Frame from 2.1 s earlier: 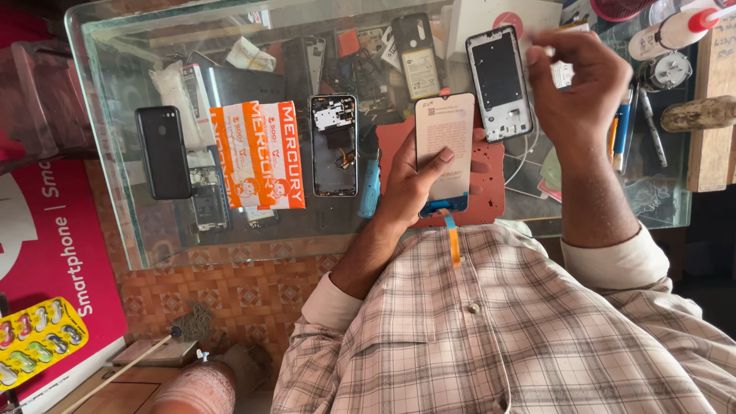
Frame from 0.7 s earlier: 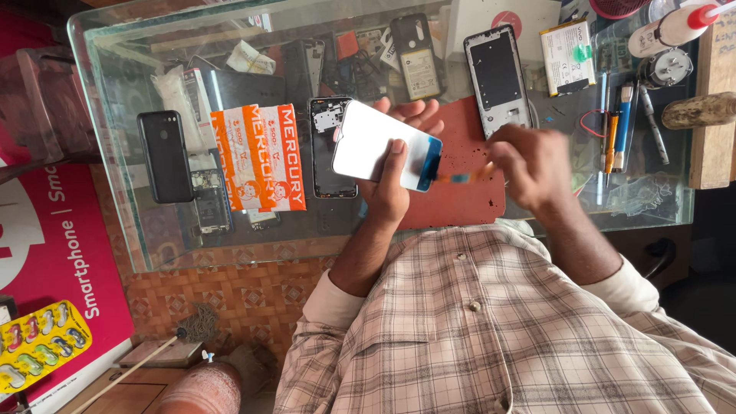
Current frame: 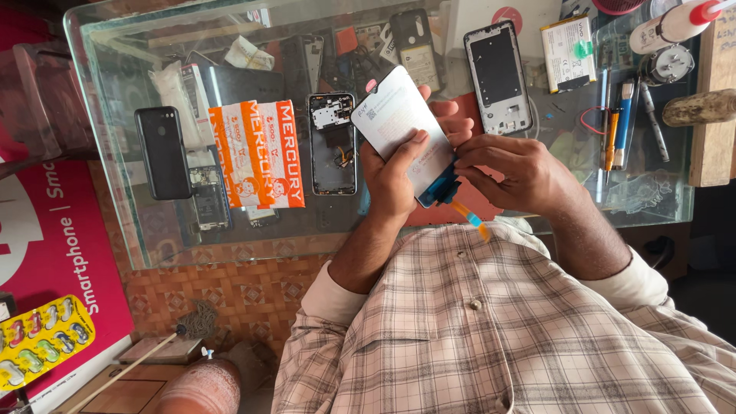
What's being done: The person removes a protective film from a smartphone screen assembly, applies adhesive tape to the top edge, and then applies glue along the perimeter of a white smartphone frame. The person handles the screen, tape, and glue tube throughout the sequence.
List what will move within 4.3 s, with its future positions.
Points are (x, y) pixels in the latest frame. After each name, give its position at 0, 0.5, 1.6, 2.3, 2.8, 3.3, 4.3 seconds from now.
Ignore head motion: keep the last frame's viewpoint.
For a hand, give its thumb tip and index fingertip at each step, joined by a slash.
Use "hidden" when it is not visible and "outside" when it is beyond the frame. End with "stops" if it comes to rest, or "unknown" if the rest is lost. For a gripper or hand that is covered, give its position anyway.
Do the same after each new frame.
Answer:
smartphone screen assembly with orange flex cable: (406, 136) (413, 135) (378, 126) (456, 175) (469, 210) stops
left hand: (420, 133)/(423, 89) (429, 134)/(435, 91) (392, 121)/(367, 82) (490, 232)/(434, 192) (461, 146)/(474, 116) (453, 138)/(480, 127) (451, 118)/(476, 129)
right hand: (463, 176)/(459, 162) (468, 177)/(468, 163) (559, 114)/(553, 100) (500, 128)/(489, 124) (465, 156)/(456, 157) (477, 141)/(475, 125) (471, 142)/(473, 138)

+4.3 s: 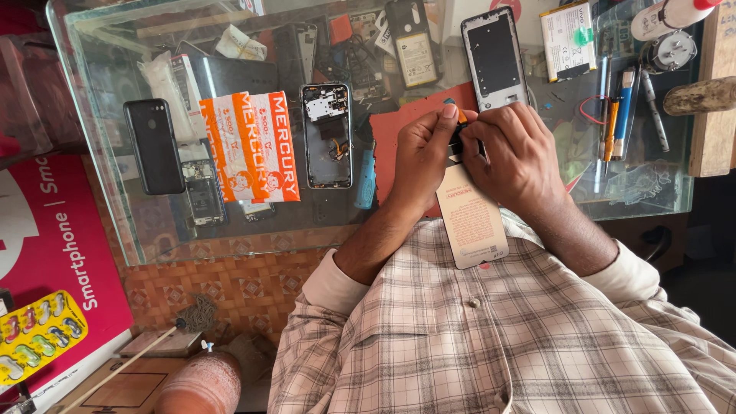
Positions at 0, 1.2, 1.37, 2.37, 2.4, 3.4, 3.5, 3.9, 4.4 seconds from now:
smartphone screen assembly with orange flex cable: (469, 207) (473, 203) (475, 206) (482, 213) (482, 213) (484, 212) (485, 211) (501, 216) (509, 191)
left hand: (449, 110)/(475, 121) (435, 110)/(486, 127) (448, 117)/(496, 122) (484, 141)/(508, 121) (484, 141)/(508, 122) (500, 161)/(498, 121) (501, 162)/(496, 119) (518, 196)/(501, 132) (494, 221)/(485, 188)
right hand: (469, 135)/(471, 131) (543, 102)/(594, 39) (522, 137)/(521, 92) (486, 178)/(495, 171) (486, 179)/(495, 171) (516, 237)/(489, 203) (514, 243)/(489, 213) (548, 176)/(539, 146) (550, 144)/(540, 151)

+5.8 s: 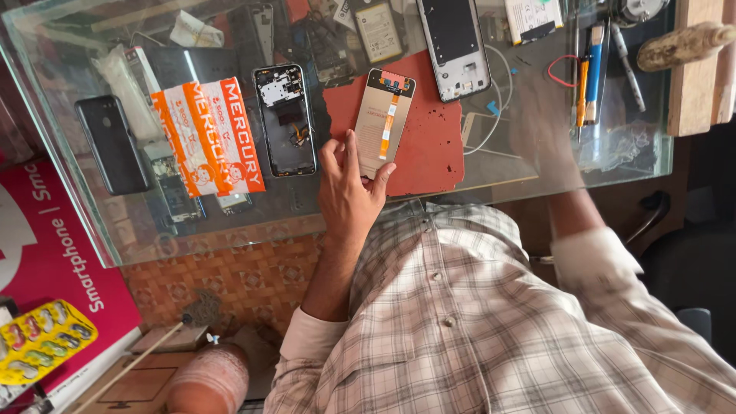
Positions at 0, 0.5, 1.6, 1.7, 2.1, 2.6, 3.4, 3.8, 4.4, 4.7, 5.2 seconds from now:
roll of white tape: hidden hidden (562, 239) (585, 232) (651, 219) (593, 161) (472, 183) (466, 171) (477, 163) (460, 153) (464, 151)
left hand: (396, 163)/(349, 131) (392, 160)/(345, 130) (464, 182)/(430, 127) (499, 190)/(464, 119) (561, 275)/(579, 240) (545, 233)/(565, 216) (480, 219)/(475, 169) (475, 196)/(450, 141) (475, 200)/(465, 157) (482, 188)/(458, 142) (477, 181)/(461, 130)
right hand: (517, 109)/(521, 82) (493, 49)/(500, 40) (556, 239)/(539, 223) (577, 232)/(558, 214) (637, 215)/(637, 188) (603, 158)/(611, 136) (488, 170)/(467, 165) (484, 177)/(474, 148) (494, 169)/(473, 135) (486, 164)/(476, 128) (490, 164)/(495, 148)

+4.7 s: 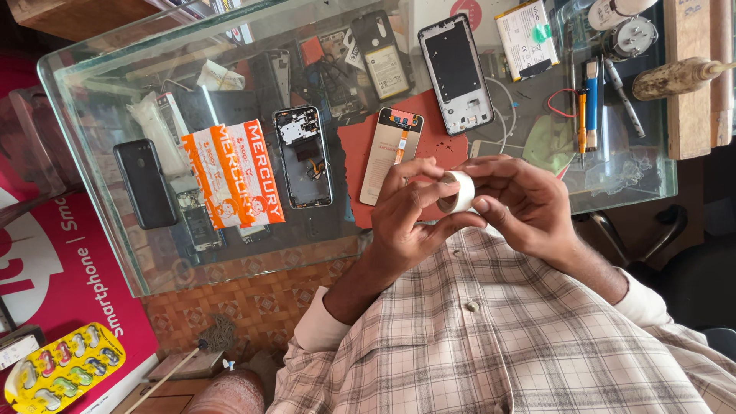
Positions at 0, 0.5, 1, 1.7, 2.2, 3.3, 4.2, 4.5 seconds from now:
roll of white tape: (457, 192) (460, 191) (465, 193) (477, 189) (503, 188) (505, 178) (489, 168) (486, 167)
left hand: (479, 225)/(452, 183) (474, 218)/(454, 173) (480, 215)/(464, 183) (488, 215)/(476, 180) (511, 215)/(511, 180) (505, 202)/(507, 175) (491, 173)/(511, 161) (485, 175)/(512, 158)
right hand: (482, 202)/(471, 169) (485, 202)/(489, 187) (489, 199)/(496, 194) (502, 196)/(508, 182) (525, 187)/(535, 181) (525, 179)/(533, 172) (537, 160)/(554, 163) (547, 157)/(550, 156)

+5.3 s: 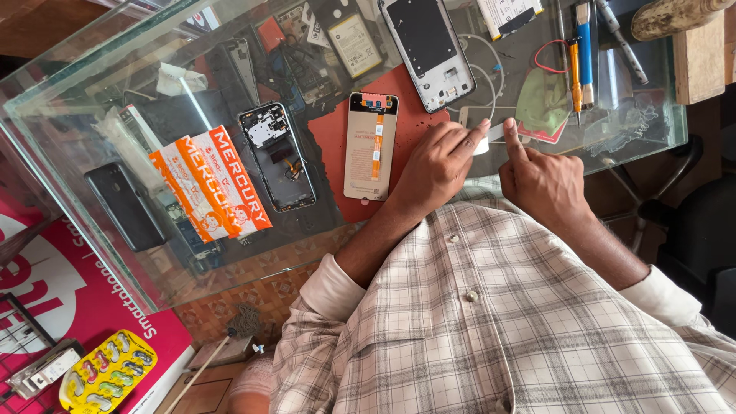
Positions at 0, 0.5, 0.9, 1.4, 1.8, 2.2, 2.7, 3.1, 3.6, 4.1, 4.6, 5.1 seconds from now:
left hand: (471, 151)/(487, 120) (465, 153)/(472, 128) (461, 155)/(477, 127) (463, 156)/(476, 130) stops
right hand: (512, 160)/(510, 118) (487, 168)/(487, 127) (485, 171)/(478, 136) (500, 156)/(488, 128) (507, 157)/(512, 117) (484, 169)/(477, 147) (513, 153)/(501, 126) (629, 33)/(646, 18) (630, 2)/(625, 33) (589, 54)/(589, 57) (488, 152)/(497, 145) (480, 155)/(485, 148)

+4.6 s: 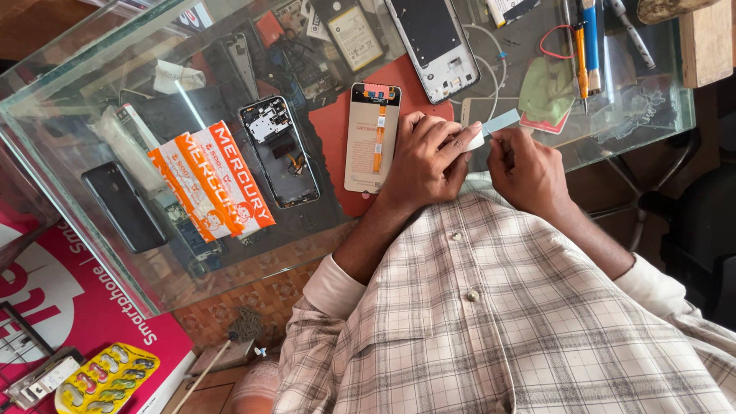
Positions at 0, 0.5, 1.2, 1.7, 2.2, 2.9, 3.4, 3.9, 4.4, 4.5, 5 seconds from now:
roll of white tape: (473, 139) (473, 140) (468, 142) (456, 150) (434, 159) (623, 92) stops
small thin metal blade: (491, 135) (484, 131) (559, 132) (555, 79) stops
left hand: (464, 153)/(478, 123) (464, 155)/(479, 124) (488, 154)/(467, 135) (451, 157)/(453, 164) (417, 132)/(446, 133) (444, 129)/(420, 110) (399, 119)/(346, 98) (395, 119)/(347, 105) (396, 121)/(346, 93) (396, 121)/(347, 93) (399, 119)/(361, 84)
right hand: (491, 146)/(501, 139) (483, 149)/(488, 142) (548, 121)/(557, 123) (548, 109)/(548, 100) (456, 194)/(448, 149) (638, 91)/(637, 93) (517, 136)/(525, 115) (509, 139)/(517, 121) (509, 137)/(515, 109) (507, 138)/(509, 113) (511, 119)/(514, 116)

